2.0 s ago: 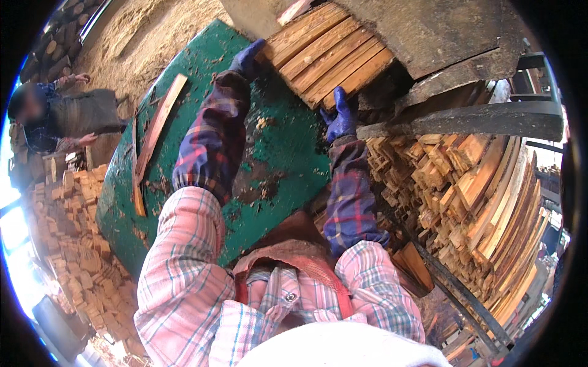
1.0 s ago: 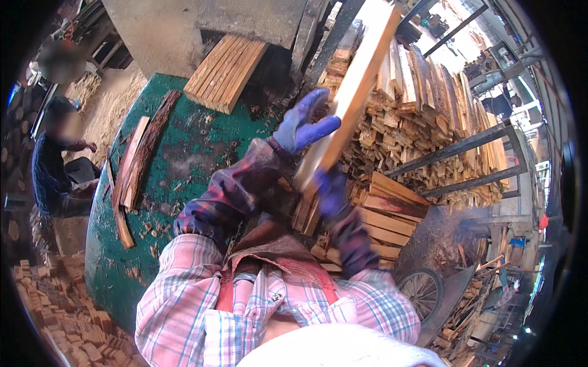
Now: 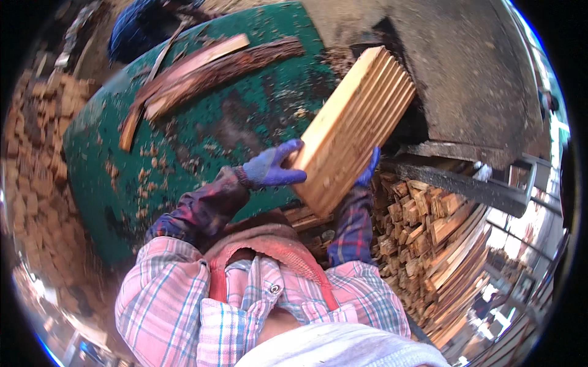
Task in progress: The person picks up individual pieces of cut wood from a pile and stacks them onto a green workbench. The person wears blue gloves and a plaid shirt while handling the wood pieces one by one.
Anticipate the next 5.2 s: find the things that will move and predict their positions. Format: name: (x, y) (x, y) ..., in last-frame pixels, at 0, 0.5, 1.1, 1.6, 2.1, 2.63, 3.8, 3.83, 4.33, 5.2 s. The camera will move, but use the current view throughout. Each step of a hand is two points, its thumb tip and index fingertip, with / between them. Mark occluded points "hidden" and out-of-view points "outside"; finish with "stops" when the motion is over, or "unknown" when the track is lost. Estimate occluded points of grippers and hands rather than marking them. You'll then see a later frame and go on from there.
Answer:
bundle of sawn wooden slats: (354, 128) (168, 154) (75, 314) hidden hidden hidden hidden hidden hidden hidden
red-edged wooden slat: hidden hidden hidden hidden hidden hidden (364, 18) (364, 18) (272, 56) (337, 306)
left hand: (302, 161)/(301, 137) (150, 203)/(139, 170) (72, 336)/(70, 333) (66, 217)/(62, 207) (314, 139)/(313, 135) (297, 111)/(298, 110) (311, 23)/(306, 18) (325, 24)/(321, 23) (233, 118)/(223, 105) (259, 231)/(269, 218)
right hand: (368, 142)/(359, 130) (212, 157)/(197, 147) (62, 312)/(59, 312) (114, 197)/(114, 185) (381, 102)/(383, 103) (387, 67)/(384, 80) (335, 133)/(330, 130) (337, 132)/(331, 129) (298, 121)/(296, 115) (328, 298)/(329, 295)

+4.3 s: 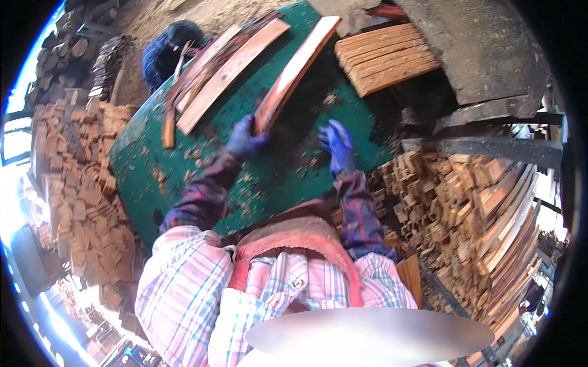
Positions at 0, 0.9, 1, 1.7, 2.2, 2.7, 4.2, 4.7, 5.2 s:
bundle of sawn wooden slats: (386, 59) (386, 59) (386, 59) (379, 96) (231, 160) (41, 234) hidden hidden hidden
red-edged wooden slat: (296, 73) (375, 310) (406, 302) hidden hidden hidden hidden hidden hidden
long reddish wood offcut: hidden hidden hidden hidden hidden hidden hidden (399, 134) (381, 160)
left hand: (271, 131)/(261, 120) (299, 233)/(308, 221) (295, 210)/(304, 197) (311, 92)/(314, 91) (221, 177)/(212, 151) (40, 249)/(33, 242) (375, 54)/(374, 61) (395, 49)/(390, 53) (379, 61)/(385, 48)
right hand: (330, 130)/(329, 124) (367, 302)/(369, 300) (393, 283)/(396, 283) (398, 106)/(384, 101) (275, 161)/(256, 153) (23, 214)/(16, 214) (451, 108)/(464, 118) (415, 124)/(421, 124) (337, 176)/(343, 170)

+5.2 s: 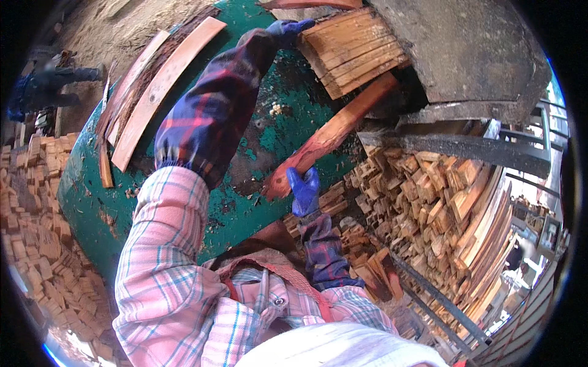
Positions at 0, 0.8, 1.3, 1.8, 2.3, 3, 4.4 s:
bundle of sawn wooden slats: (354, 51) (354, 51) (348, 56) (324, 55) (311, 71) (214, 186) (221, 175)
long reddish wood offcut: (331, 136) (168, 111) (153, 92) stops
reddish wood slab: (312, 4) (157, 76) (142, 91) stops
pale wooden slat with bark edge: (372, 74) (372, 74) (372, 74) (334, 83) (320, 96) (278, 206) hidden
brown wooden slat: hidden hidden hidden hidden (276, 36) (178, 152) hidden
left hand: (302, 36)/(305, 22) (111, 117)/(103, 116) (305, 104)/(304, 51) (282, 108)/(281, 55) (245, 59)/(243, 63) (168, 218)/(170, 200) (170, 174)/(178, 161)
right hand: (290, 169)/(295, 161) (168, 169)/(175, 147) (332, 92)/(334, 90) (382, 64)/(380, 75) (286, 99)/(308, 106) (262, 237)/(279, 207) (270, 202)/(291, 188)

